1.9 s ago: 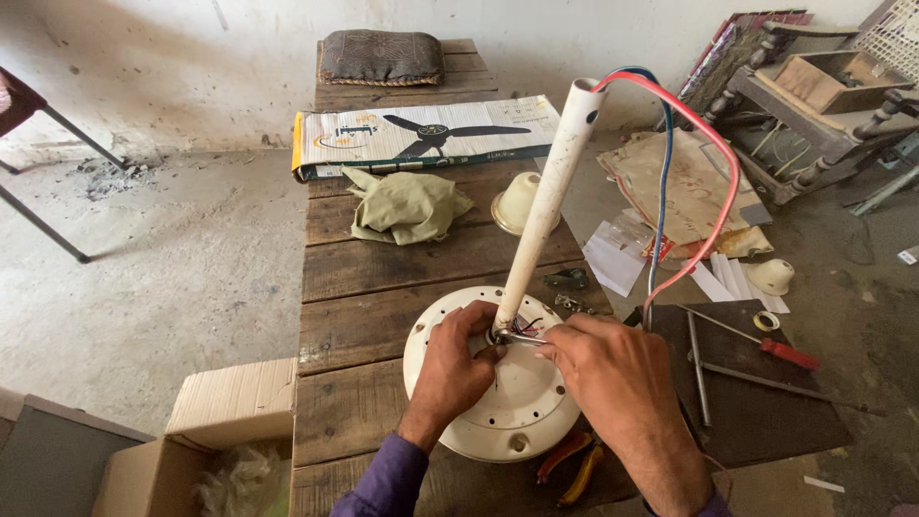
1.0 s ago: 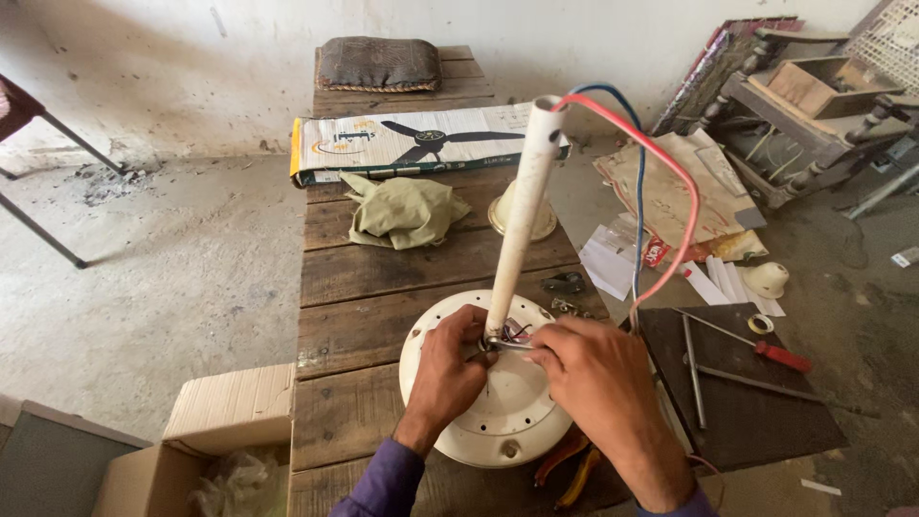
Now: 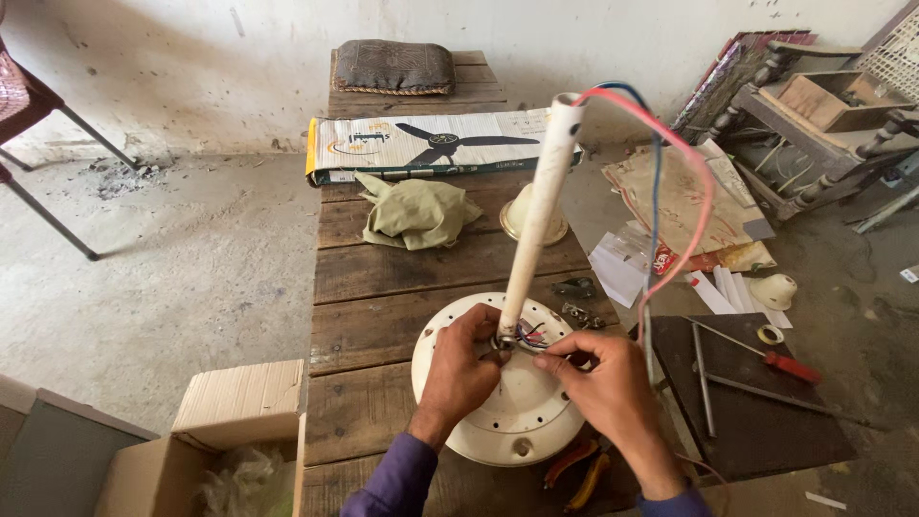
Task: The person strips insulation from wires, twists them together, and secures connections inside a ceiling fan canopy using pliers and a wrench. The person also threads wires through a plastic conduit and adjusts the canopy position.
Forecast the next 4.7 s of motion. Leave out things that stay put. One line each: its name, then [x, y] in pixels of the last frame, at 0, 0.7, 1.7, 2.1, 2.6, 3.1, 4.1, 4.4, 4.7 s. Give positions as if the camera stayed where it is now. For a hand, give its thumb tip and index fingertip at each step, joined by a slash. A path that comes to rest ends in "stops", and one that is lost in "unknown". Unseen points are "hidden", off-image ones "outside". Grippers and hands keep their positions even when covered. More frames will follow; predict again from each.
white fan downrod with red and blue wires: [540, 215] [557, 216] [563, 219] [564, 220] [561, 220] stops
right hand: [541, 362]/[546, 355] [557, 360]/[560, 343] [546, 355]/[555, 348] [544, 356]/[553, 342] [551, 366]/[564, 363] [543, 378]/[554, 368] [534, 374]/[545, 364] [546, 382]/[561, 376] [550, 376]/[559, 364]

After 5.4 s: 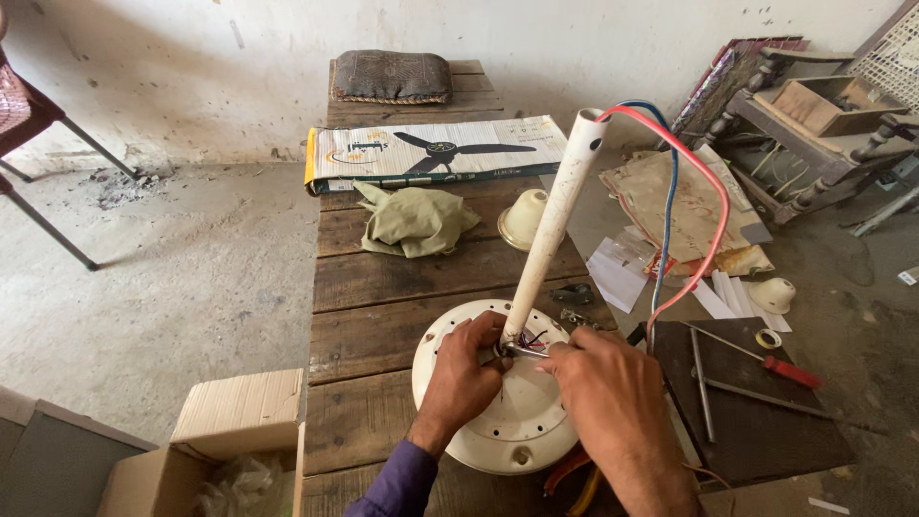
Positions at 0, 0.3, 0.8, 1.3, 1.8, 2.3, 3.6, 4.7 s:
metal wrench: [537, 353] [536, 364] [536, 365] [539, 365] [560, 372] [458, 337] [560, 332] [565, 356]
white fan downrod with red and blue wires: [553, 227] [553, 227] [554, 228] [534, 223] [536, 226] [565, 231] [558, 233] [534, 225]
left hand: [509, 363]/[510, 329] [509, 362]/[511, 329] [509, 361]/[510, 331] [508, 362]/[510, 332] [502, 357]/[512, 335] [509, 360]/[502, 355] [507, 359]/[495, 370] [494, 350]/[485, 357]
right hand: [561, 371]/[545, 359] [533, 378]/[548, 375] [532, 382]/[545, 374] [531, 376]/[546, 368] [565, 394]/[570, 376] [464, 346]/[467, 332] [518, 335]/[510, 318] [526, 374]/[526, 380]

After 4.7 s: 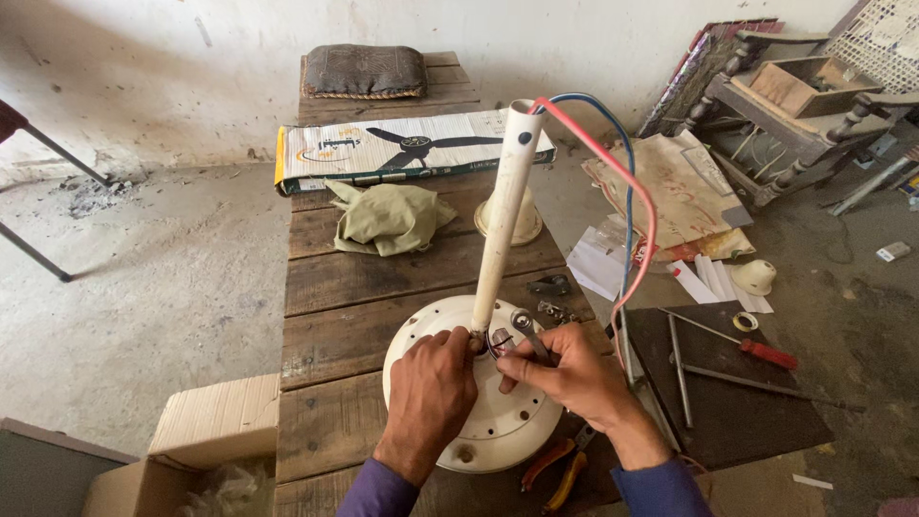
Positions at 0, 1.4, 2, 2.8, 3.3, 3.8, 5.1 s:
metal wrench: [541, 349] [539, 341] [546, 342] [537, 343] [542, 356] [548, 339] [524, 334]
white fan downrod with red and blue wires: [504, 218] [511, 221] [523, 223] stops
left hand: [470, 347]/[461, 354] [468, 348]/[458, 335] [465, 354]/[464, 345] [468, 344]/[461, 341] [472, 349]/[463, 346] [474, 355]/[463, 341] [476, 359]/[459, 340]
right hand: [502, 370]/[504, 375] [517, 359]/[517, 378] [527, 342]/[526, 360] [521, 367]/[524, 386] [518, 376]/[514, 389] [531, 344]/[528, 366] [495, 343]/[491, 329]

